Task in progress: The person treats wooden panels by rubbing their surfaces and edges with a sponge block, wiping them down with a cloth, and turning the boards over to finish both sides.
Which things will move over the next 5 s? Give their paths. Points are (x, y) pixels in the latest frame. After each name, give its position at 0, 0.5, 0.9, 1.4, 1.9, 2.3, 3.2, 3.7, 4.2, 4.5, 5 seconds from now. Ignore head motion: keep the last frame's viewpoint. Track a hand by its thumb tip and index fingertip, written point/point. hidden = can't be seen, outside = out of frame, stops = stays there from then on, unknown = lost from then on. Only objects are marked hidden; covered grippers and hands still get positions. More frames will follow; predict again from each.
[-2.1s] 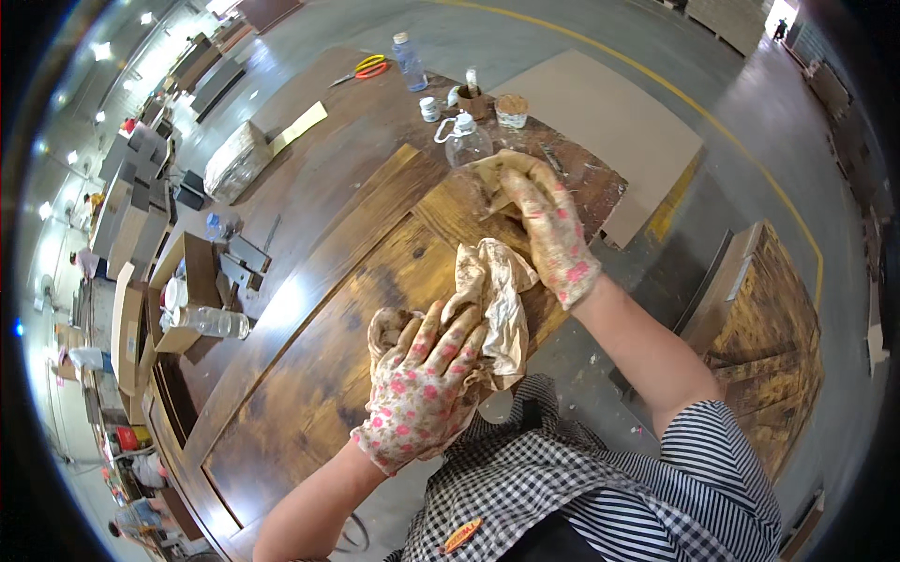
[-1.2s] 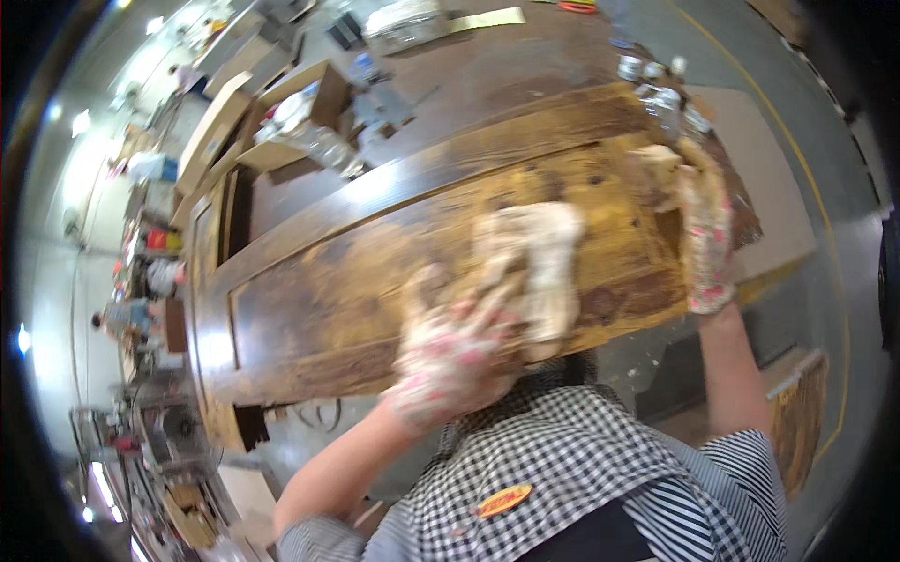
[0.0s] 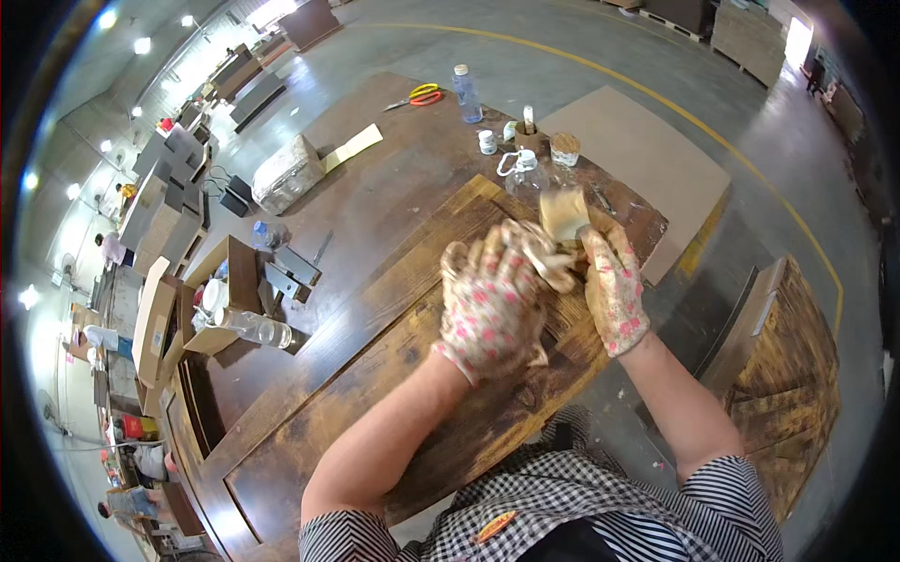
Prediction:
stained cream cloth: (517, 267) (463, 261) (254, 424) (224, 459) (375, 300) (237, 449) (237, 501) (236, 498) (241, 504) stops
yellowish sponge block: (564, 214) (532, 195) (532, 195) (506, 209) (561, 162) (508, 244) (396, 369) (359, 403) (342, 358) (384, 319) (366, 342)
rustic wooden door panel: (401, 377) (389, 398) (390, 397) (378, 406) (430, 379) (431, 371) (403, 400) (410, 394) (404, 402) (404, 405) (411, 408)
left hand: (533, 308)/(525, 249) (465, 324)/(447, 270) (248, 411)/(240, 388) (233, 448)/(223, 426) (354, 330)/(340, 293) (242, 442)/(226, 421) (222, 490)/(217, 479) (221, 490)/(217, 483) stops
right hand: (589, 232)/(584, 211) (559, 253)/(552, 231) (540, 274)/(530, 243) (510, 214)/(498, 191) (557, 154)/(551, 149) (525, 212)/(501, 217) (435, 331)/(405, 325) (396, 387)/(390, 364) (361, 370)/(347, 338) (398, 327)/(394, 290) (379, 355)/(368, 324)

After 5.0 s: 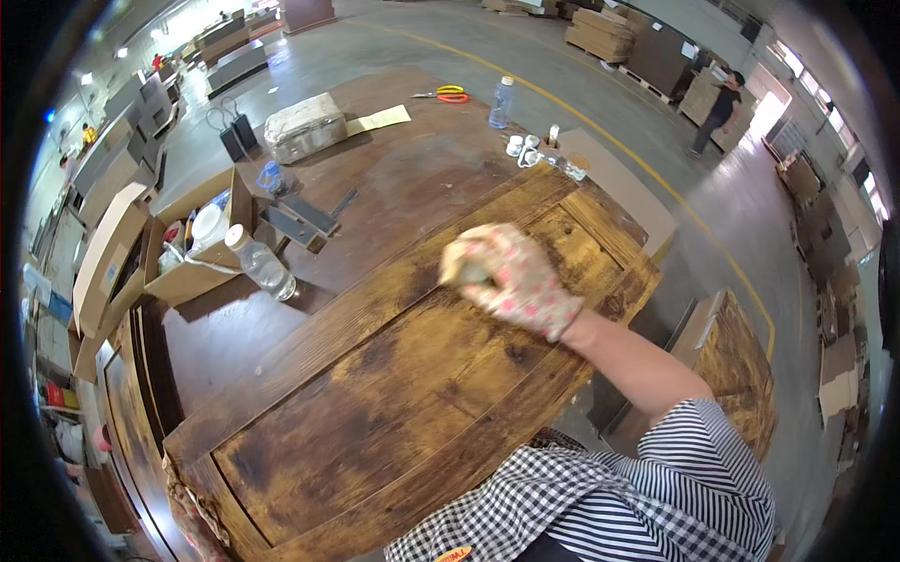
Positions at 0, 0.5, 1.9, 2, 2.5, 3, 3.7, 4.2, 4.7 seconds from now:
stained cream cloth: (197, 506) (193, 505) (345, 314) (402, 277) (520, 214) (184, 447) (218, 488) stops
yellowish sponge block: (463, 267) (548, 199) (602, 210) (594, 209) (616, 210) (620, 208) (274, 384) (241, 420) (291, 391)
rustic wooden door panel: (415, 382) (423, 370) (491, 321) (491, 321) (491, 321) (405, 383) (333, 432) (315, 452) (346, 434)
left hand: (177, 484)/(169, 477) (176, 480)/(169, 470) (343, 338)/(344, 298) (398, 314)/(405, 267) (525, 265)/(513, 210) (188, 457)/(176, 423) (192, 463)/(180, 447) stops
right hand: (460, 288)/(457, 254) (542, 214)/(548, 185) (609, 199)/(612, 191) (602, 206)/(605, 195) (640, 212)/(625, 196) (642, 202)/(631, 190) (298, 403)/(261, 371) (253, 436)/(222, 418) (307, 412)/(278, 388)

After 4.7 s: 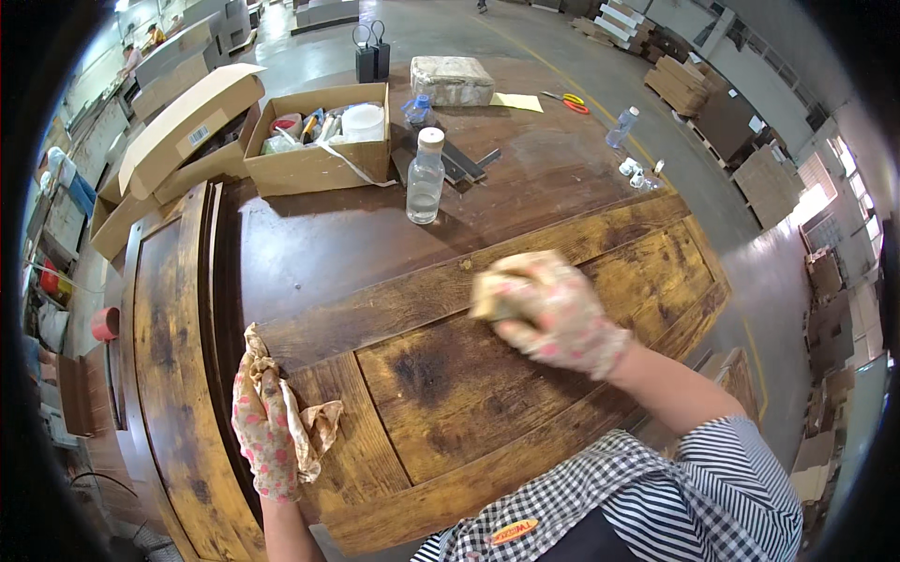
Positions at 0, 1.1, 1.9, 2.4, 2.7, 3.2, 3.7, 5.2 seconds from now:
stained cream cloth: (292, 410) (304, 403) (305, 401) (309, 403) (273, 381) (412, 296) (517, 249) (302, 370)
yellowish sponge block: (495, 296) (371, 337) (360, 348) (375, 372) (495, 351) (517, 343) (597, 341) (715, 260)
rustic wooden door panel: (513, 358) (520, 363) (524, 350) (518, 355) (503, 341) (503, 341) (503, 341) (547, 303)
left hand: (267, 373)/(257, 350) (270, 361)/(268, 344) (271, 364)/(272, 347) (268, 365)/(270, 348) (241, 346)/(228, 313) (417, 316)/(415, 253) (534, 287)/(536, 237) (310, 364)/(290, 336)
right hand: (498, 325)/(487, 290) (389, 360)/(364, 323) (368, 369)/(341, 339) (390, 383)/(362, 358) (505, 371)/(503, 324) (523, 379)/(538, 307) (586, 370)/(622, 306) (730, 265)/(728, 249)

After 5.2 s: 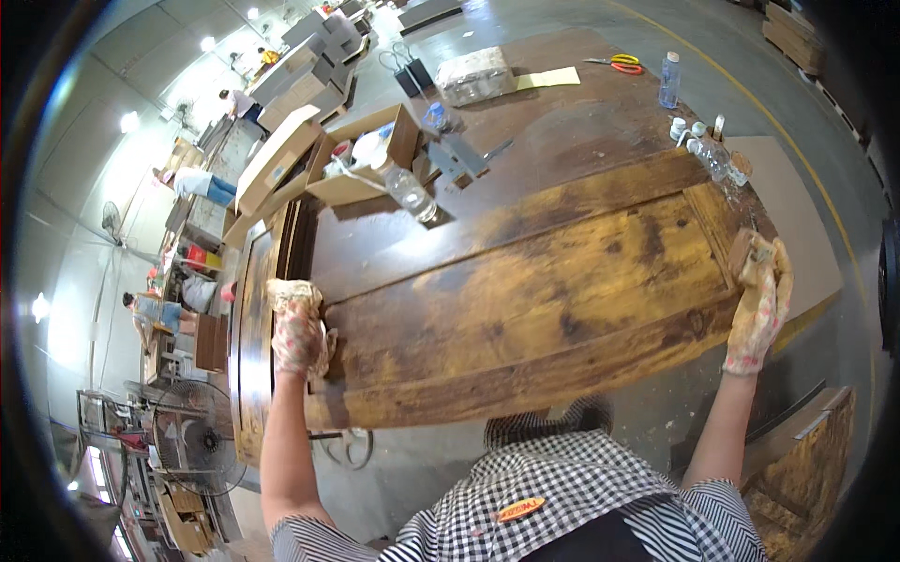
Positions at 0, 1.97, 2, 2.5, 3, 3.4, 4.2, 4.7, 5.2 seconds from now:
stained cream cloth: (307, 320) (480, 209) (482, 209) (486, 211) (477, 211) (463, 215) stops
yellowish sponge block: (750, 257) (791, 250) (789, 244) (757, 212) (757, 203) (763, 237) (760, 236) (687, 122) (774, 258)
rustic wooden door panel: (513, 295) (560, 272) (561, 272) (561, 276) (564, 277) (545, 279) (546, 293) stops
left hand: (310, 317)/(305, 300) (483, 190)/(486, 173) (495, 203)/(493, 181) (502, 205)/(499, 184) (492, 197)/(488, 189) (476, 186)/(467, 190) (472, 189)/(466, 188) (475, 193)/(469, 191) (466, 190)/(460, 185)
right hand: (771, 267)/(777, 239) (794, 260)/(804, 241) (793, 250)/(802, 230) (770, 214)/(770, 202) (756, 204)/(758, 185) (757, 248)/(756, 222) (763, 255)/(757, 224) (687, 128)/(679, 113) (776, 281)/(774, 250)

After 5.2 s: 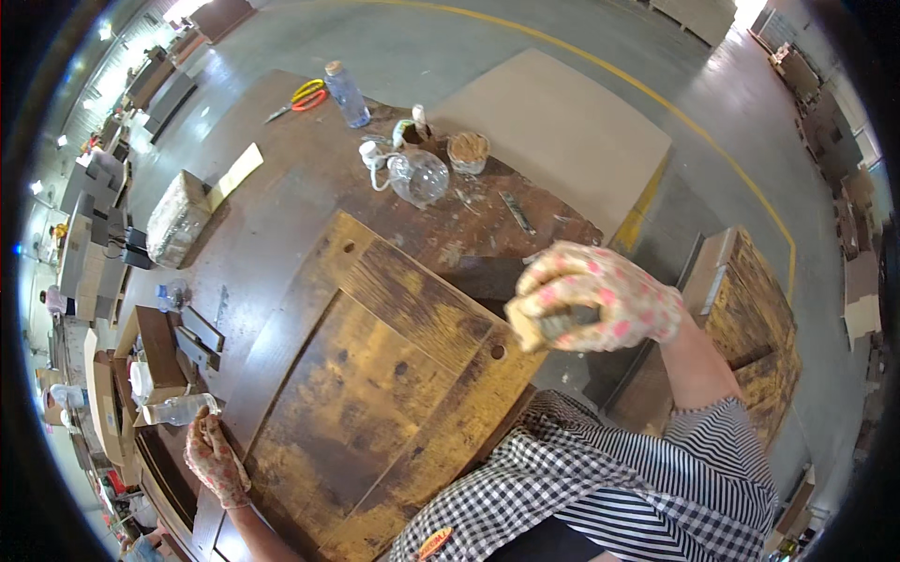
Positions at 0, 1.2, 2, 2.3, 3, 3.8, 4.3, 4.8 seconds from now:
stained cream cloth: (221, 443) (225, 443) (225, 443) (214, 439) (387, 281) (418, 295) (343, 252) (427, 271)
yellowish sponge block: (539, 322) (371, 221) (425, 340) (473, 412) (423, 470) (424, 471) (424, 473) (430, 479)
rustic wooden door panel: (345, 414) (360, 422) (351, 421) (338, 424) (308, 458) stops
left hand: (206, 416)/(202, 407) (217, 418)/(210, 409) (212, 413)/(205, 404) (200, 421)/(190, 404) (404, 293)/(416, 236) (441, 332)/(474, 269) (354, 230)/(356, 191) (455, 348)/(479, 305)
right hand: (554, 347)/(532, 316) (373, 246)/(349, 228) (445, 370)/(426, 351) (499, 429)/(457, 394) (430, 484)/(398, 456) (432, 486)/(402, 463) (435, 489)/(406, 468) (432, 490)/(407, 470)

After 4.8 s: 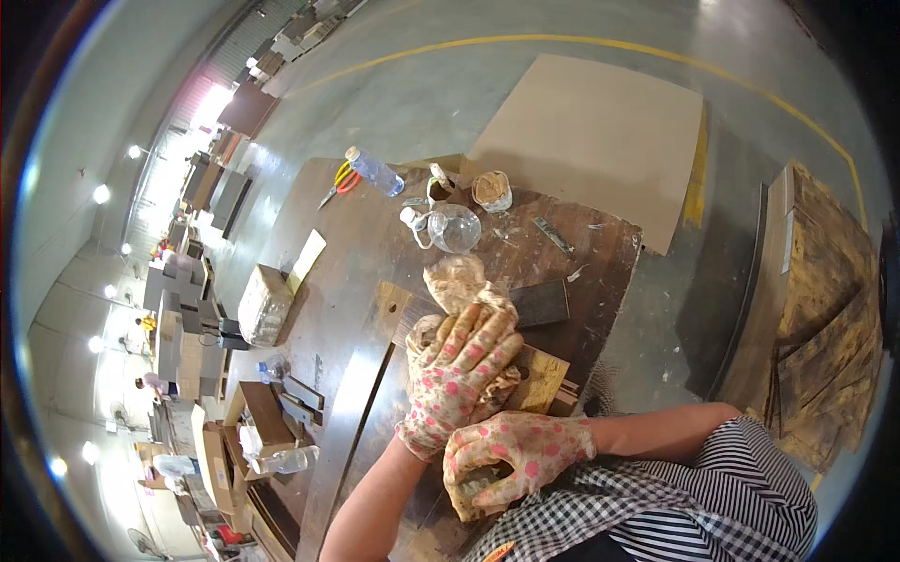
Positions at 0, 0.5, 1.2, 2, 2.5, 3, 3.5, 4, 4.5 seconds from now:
stained cream cloth: (464, 316) (497, 335) (385, 456) (384, 492) (383, 489) (375, 331) (356, 402) (371, 378) (312, 542)
yellowish sponge block: (477, 493) (489, 505) (495, 475) (336, 363) (365, 283) (465, 464) (470, 453) (489, 422) (463, 436)
left hand: (503, 377)/(515, 335) (526, 405)/(553, 365) (454, 502)/(431, 466) (451, 514)/(424, 492) (445, 515)/(424, 494) (411, 329)/(372, 282) (378, 399)/(341, 370) (389, 365)/(352, 345) (312, 533)/(291, 527)
right hand: (477, 502)/(458, 487) (504, 505)/(478, 494) (528, 459)/(480, 447) (335, 376)/(328, 358) (358, 296)/(359, 278) (480, 471)/(451, 440) (497, 460)/(466, 432) (499, 430)/(492, 399) (469, 433)/(443, 421)

